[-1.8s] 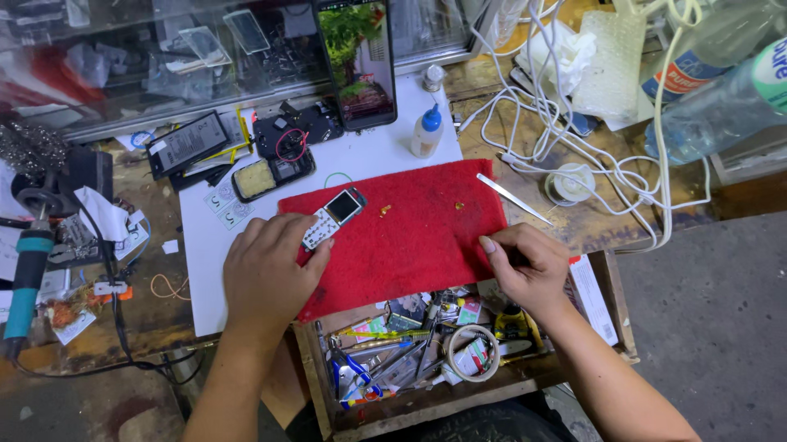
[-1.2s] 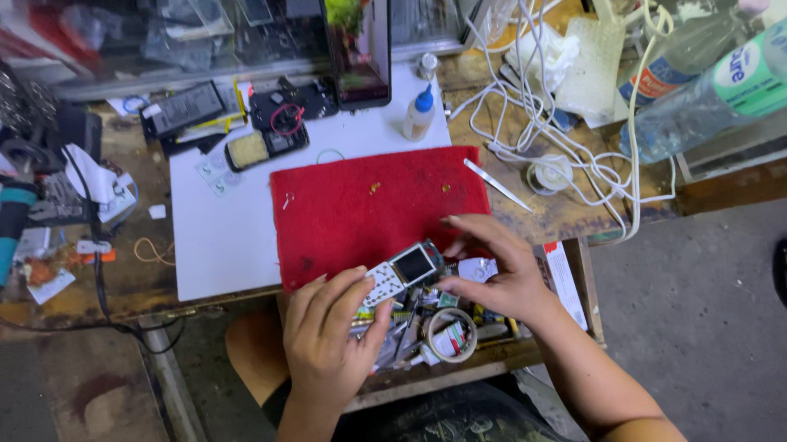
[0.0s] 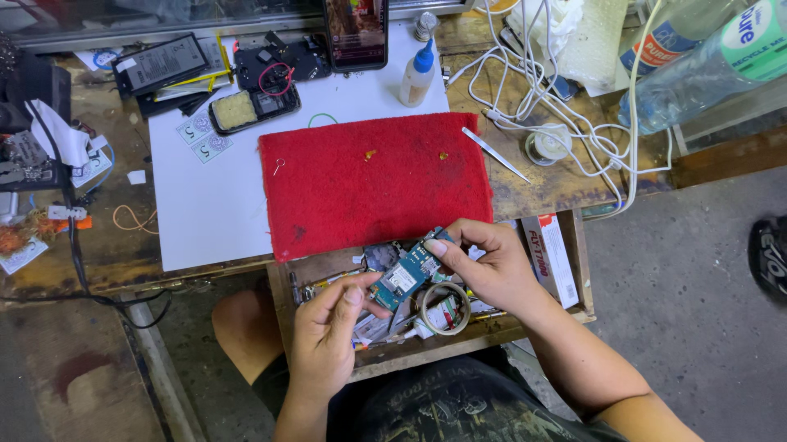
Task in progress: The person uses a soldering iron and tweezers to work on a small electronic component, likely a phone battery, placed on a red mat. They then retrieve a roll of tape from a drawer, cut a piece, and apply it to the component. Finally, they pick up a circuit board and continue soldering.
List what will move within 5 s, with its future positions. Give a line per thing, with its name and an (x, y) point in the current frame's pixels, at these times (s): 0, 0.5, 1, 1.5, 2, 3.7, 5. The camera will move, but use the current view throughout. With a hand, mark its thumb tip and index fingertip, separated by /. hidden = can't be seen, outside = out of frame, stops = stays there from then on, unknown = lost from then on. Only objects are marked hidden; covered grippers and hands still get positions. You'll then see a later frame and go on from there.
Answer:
small phone circuit board: (409, 270) (414, 274) (404, 257) (401, 228) (385, 208) stops
teal and black soldering iron: outside outside outside outside hidden hidden (230, 212)
left hand: (353, 290)/(377, 279) (371, 296)/(385, 290) (395, 300)/(388, 291) (395, 304)/(391, 292) (337, 325)/(336, 316) (126, 218)/(153, 215) (198, 206)/(211, 221)
right hand: (434, 248)/(441, 260) (436, 247)/(436, 254) (402, 282)/(413, 200) (393, 261)/(396, 204) (382, 218)/(374, 176) (424, 317)/(418, 304) (433, 171)/(438, 156)

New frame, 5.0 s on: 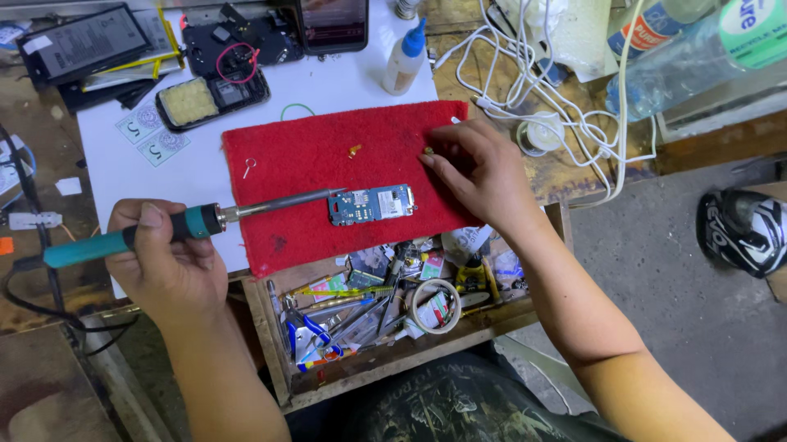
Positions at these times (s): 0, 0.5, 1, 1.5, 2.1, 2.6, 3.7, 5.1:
teal and black soldering iron: (197, 222) (199, 221) (154, 226) (146, 224) (150, 231) (155, 241) (172, 215) (183, 183)
small bottle with blue nozzle: (405, 60) (405, 60) (405, 60) (405, 60) (405, 60) (424, 33) hidden hidden
left hand: (151, 212)/(170, 228) (148, 213)/(168, 225) (105, 223)/(135, 233) (112, 218)/(139, 232) (114, 219)/(137, 227) (115, 215)/(138, 227) (121, 227)/(143, 235) (111, 229)/(133, 238)
right hand: (432, 161)/(437, 144) (444, 144)/(457, 138) (318, 66)/(331, 53) (372, 9)/(377, 6) (461, 98)/(465, 86) (413, 61)/(434, 34) (364, 70)/(366, 41) (376, 56)/(366, 61)

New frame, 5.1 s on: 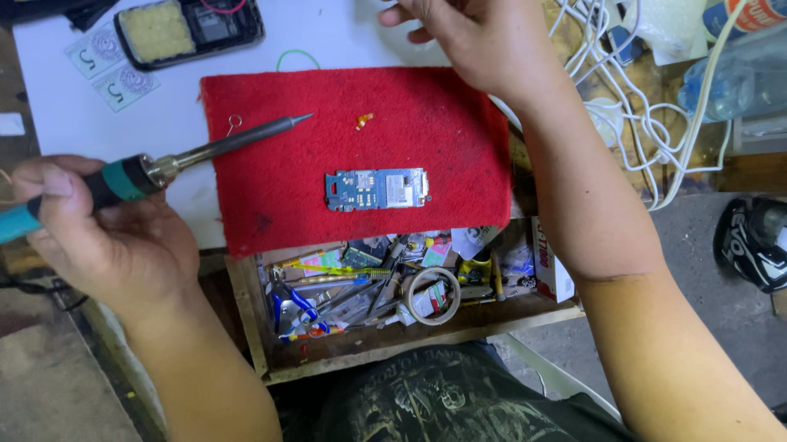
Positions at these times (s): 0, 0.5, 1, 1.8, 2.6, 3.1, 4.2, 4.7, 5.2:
teal and black soldering iron: (127, 179) (129, 176) (135, 182) (141, 191) (139, 189) (147, 198) (265, 243) (272, 241) (272, 241)
left hand: (56, 188)/(89, 198) (65, 186)/(91, 199) (65, 188)/(99, 195) (64, 195)/(109, 206) (73, 199)/(112, 209) (75, 203)/(112, 209) (224, 235)/(232, 238) (233, 236)/(236, 231) (233, 234)/(235, 231)

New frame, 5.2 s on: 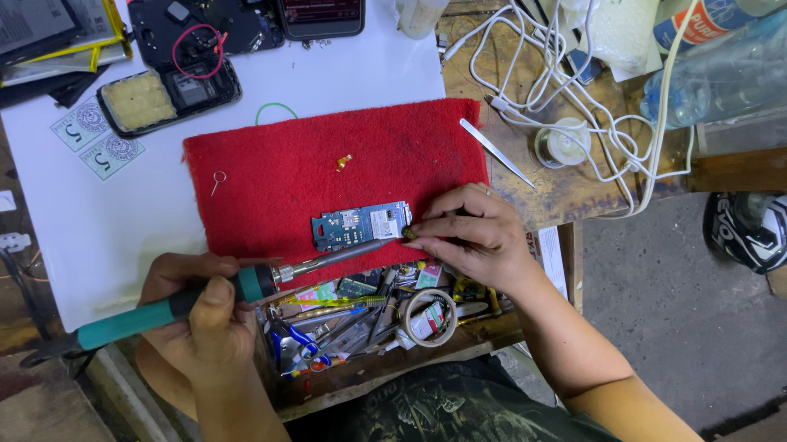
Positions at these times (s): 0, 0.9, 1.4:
teal and black soldering iron: (255, 282) (265, 283) (286, 280)
left hand: (214, 281)/(218, 275) (232, 282)/(231, 274) (260, 278)/(253, 274)

